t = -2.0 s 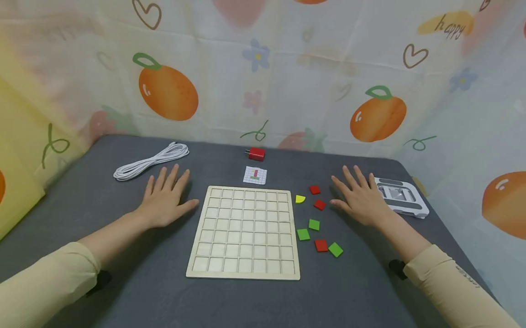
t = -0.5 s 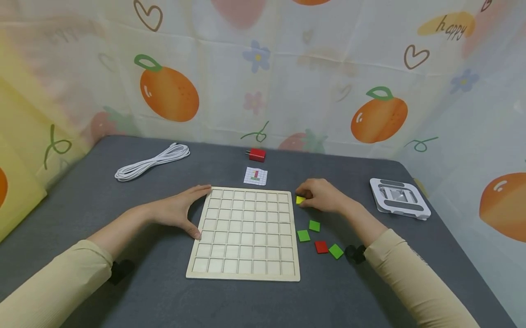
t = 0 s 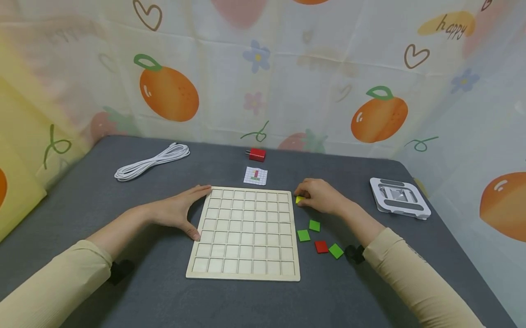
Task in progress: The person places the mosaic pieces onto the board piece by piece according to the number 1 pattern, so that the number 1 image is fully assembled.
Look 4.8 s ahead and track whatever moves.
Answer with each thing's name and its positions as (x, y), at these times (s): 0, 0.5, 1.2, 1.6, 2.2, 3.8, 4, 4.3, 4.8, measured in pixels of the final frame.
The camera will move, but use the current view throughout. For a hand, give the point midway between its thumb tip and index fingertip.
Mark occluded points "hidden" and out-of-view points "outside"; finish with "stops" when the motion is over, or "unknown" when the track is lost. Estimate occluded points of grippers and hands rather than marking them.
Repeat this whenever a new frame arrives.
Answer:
yellow mosaic piece: (298, 200) (298, 199) (300, 196) (292, 187) (266, 181) (236, 204) stops
right hand: (291, 201) (291, 201) (293, 199) (284, 189) (259, 182) (233, 201) stops

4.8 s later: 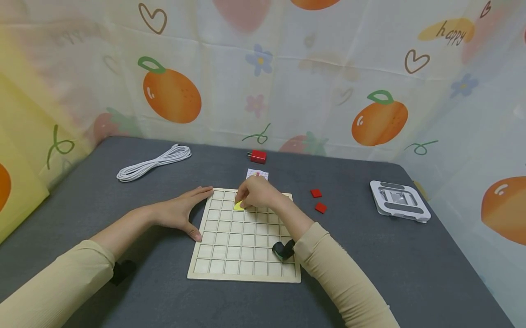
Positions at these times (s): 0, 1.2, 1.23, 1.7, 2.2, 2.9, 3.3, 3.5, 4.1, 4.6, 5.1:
right hand: (235, 205) (272, 178) (274, 178) (295, 178) (308, 183) (311, 190) (311, 192) (310, 193) (311, 194) (313, 190) (308, 182)

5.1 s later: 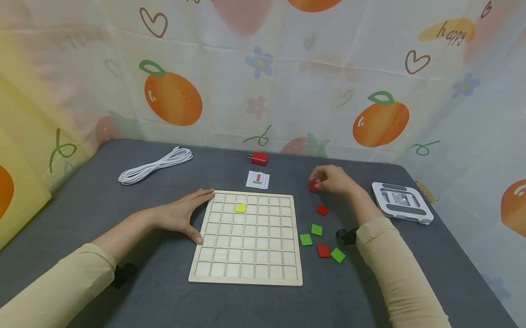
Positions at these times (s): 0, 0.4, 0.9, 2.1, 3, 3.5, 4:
red square tile: (314, 186) (302, 186) (286, 189) (258, 194) (251, 206) stops
right hand: (309, 183) (296, 183) (280, 186) (253, 191) (248, 201) stops

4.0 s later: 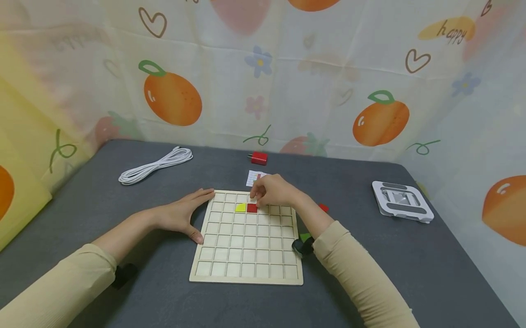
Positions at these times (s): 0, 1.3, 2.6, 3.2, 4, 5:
red square tile: (324, 208) (324, 208) (321, 204) (319, 202) (304, 198) (279, 200)
right hand: (251, 202) (313, 204) (313, 206) (311, 201) (297, 196) (271, 197)

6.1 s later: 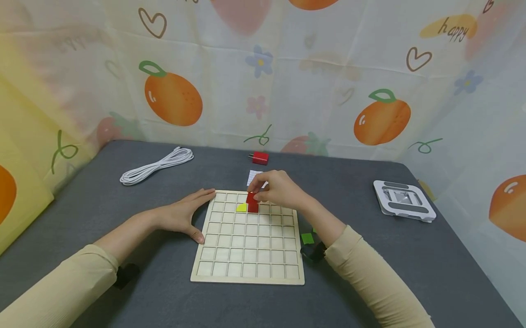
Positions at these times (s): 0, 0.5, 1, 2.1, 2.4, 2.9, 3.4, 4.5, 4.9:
red square tile: (252, 198) (247, 202) (252, 214) stops
right hand: (247, 196) (243, 200) (247, 210) (248, 214) (249, 214) (249, 214) (254, 208) (297, 209) (302, 214)

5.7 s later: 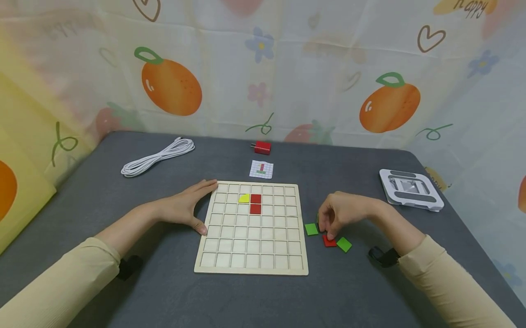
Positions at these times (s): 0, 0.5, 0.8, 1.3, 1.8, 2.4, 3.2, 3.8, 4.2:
red square tile: (330, 241) (328, 240) (327, 238) (322, 230) (311, 221) (291, 215) (264, 207) (254, 207) (255, 214)
right hand: (320, 234) (322, 240) (323, 238) (318, 228) (304, 220) (285, 213) (260, 205) (249, 205) (250, 209)

